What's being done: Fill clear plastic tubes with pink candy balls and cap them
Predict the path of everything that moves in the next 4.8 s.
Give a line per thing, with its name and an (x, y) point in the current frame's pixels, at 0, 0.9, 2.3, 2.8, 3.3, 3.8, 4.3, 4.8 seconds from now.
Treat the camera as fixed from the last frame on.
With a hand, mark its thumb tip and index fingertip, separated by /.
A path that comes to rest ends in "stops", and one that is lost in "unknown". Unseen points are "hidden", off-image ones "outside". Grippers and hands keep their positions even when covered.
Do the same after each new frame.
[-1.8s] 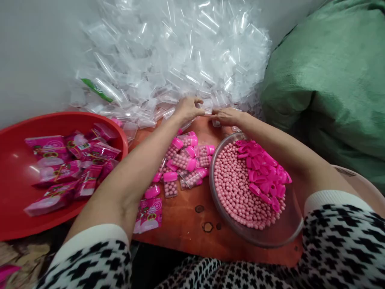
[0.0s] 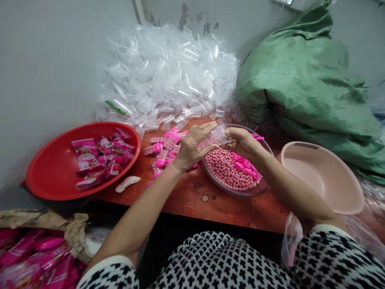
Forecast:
clear plastic tube: (219, 135) (231, 137) hidden (227, 152) (227, 150) (230, 150) (234, 151) (237, 151)
left hand: (220, 148)/(218, 126) (217, 140)/(215, 132) (220, 138)/(223, 137) (228, 155)/(226, 154) (227, 147)/(225, 147) (237, 157)/(237, 145) (235, 157)/(238, 147) (242, 157)/(240, 148)
right hand: (223, 135)/(225, 134) (231, 137)/(234, 137) unknown

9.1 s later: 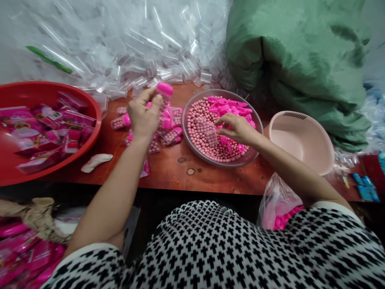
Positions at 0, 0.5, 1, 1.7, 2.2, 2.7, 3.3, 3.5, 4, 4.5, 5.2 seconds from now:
clear plastic tube: (161, 100) (156, 110) stops
clear plastic tube: (206, 128) (217, 126) (221, 123) (217, 119) (221, 123) (220, 123) (217, 116) (218, 116) (219, 119) (150, 103) (148, 106)
clear plastic tube: hidden hidden hidden hidden hidden hidden hidden hidden hidden (205, 128) (221, 126)
pink plastic cap: (165, 89) (165, 103) stops
pink plastic cap: hidden hidden hidden (237, 115) (231, 119) (227, 113) (222, 106) (223, 108) (225, 113) (156, 95) (155, 98)
left hand: (165, 94)/(162, 89) (217, 131)/(214, 130) (221, 124)/(215, 121) (224, 123)/(220, 116) (224, 129)/(226, 120) (224, 127)/(225, 120) (220, 115)/(219, 110) (221, 116)/(219, 110) (218, 119)/(220, 113) (155, 100)/(153, 95) (225, 131)/(224, 132)
right hand: (215, 132)/(214, 127) (218, 130)/(224, 129) (224, 144)/(225, 138) (231, 126)/(233, 115) (229, 128)/(230, 116) unknown

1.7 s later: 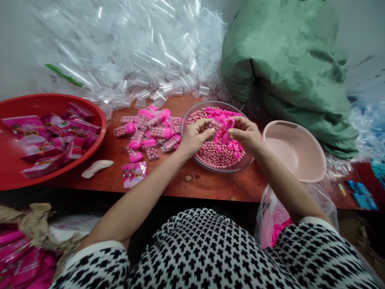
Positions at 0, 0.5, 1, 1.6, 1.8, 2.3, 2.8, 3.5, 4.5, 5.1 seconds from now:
clear plastic tube: (213, 127) (217, 131) (216, 131) (213, 124) (214, 124) (214, 127) (153, 113) (150, 116) stops
clear plastic tube: hidden hidden hidden hidden hidden hidden (203, 135) (217, 133) stops
pink plastic cap: (230, 124) (225, 127) (221, 122) (217, 116) (218, 118) (220, 122) (158, 106) stops
left hand: (219, 131)/(216, 124) (220, 136)/(222, 128) (220, 135)/(221, 128) (216, 124)/(215, 119) (217, 124)/(215, 119) (214, 127)/(216, 122) (157, 110)/(156, 106) (221, 138)/(221, 139) (226, 135)/(223, 133) (223, 137)/(224, 135)

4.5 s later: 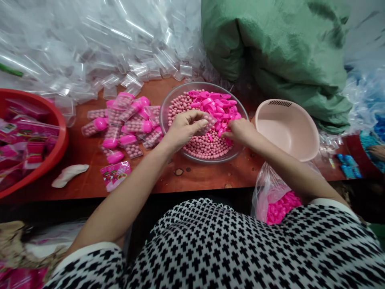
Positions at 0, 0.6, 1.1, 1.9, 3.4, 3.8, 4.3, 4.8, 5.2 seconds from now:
clear plastic tube: (207, 120) (205, 121) (207, 124) (205, 129) (120, 103) stops
clear plastic tube: hidden hidden hidden hidden (184, 121) (181, 121) (200, 125) (195, 113) (194, 114)
pink plastic cap: hidden hidden (215, 120) (212, 125) (124, 93) (126, 97) stops
left hand: (212, 123)/(210, 120) (209, 125)/(212, 122) (211, 128)/(213, 124) (208, 130)/(211, 129) (121, 98)/(122, 91) (170, 112)/(172, 99) (204, 123)/(208, 119) (200, 117)/(201, 110) (200, 113)/(198, 109)
right hand: (225, 133)/(230, 132) (225, 130)/(228, 128) (213, 129)/(213, 117) (211, 133)/(208, 126) (188, 121)/(191, 117) (183, 120)/(194, 119) (204, 128)/(205, 120) (215, 128)/(218, 128) (205, 131)/(209, 133)

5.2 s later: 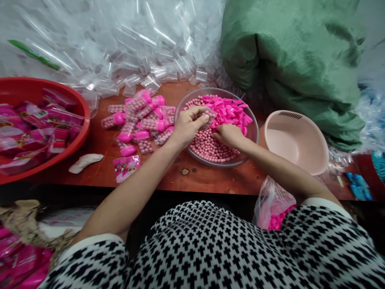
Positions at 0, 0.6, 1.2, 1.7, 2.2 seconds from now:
clear plastic tube: (208, 117) (210, 118) (214, 123) (211, 126) (213, 122)
left hand: (214, 117)/(211, 113) (218, 120)/(213, 117) (220, 128)/(220, 121) (215, 129)/(218, 124) (219, 124)/(218, 116)
right hand: (213, 135)/(217, 137) (216, 125)/(218, 118) (219, 125)/(220, 119) (213, 131)/(216, 128) (240, 118)/(229, 114)

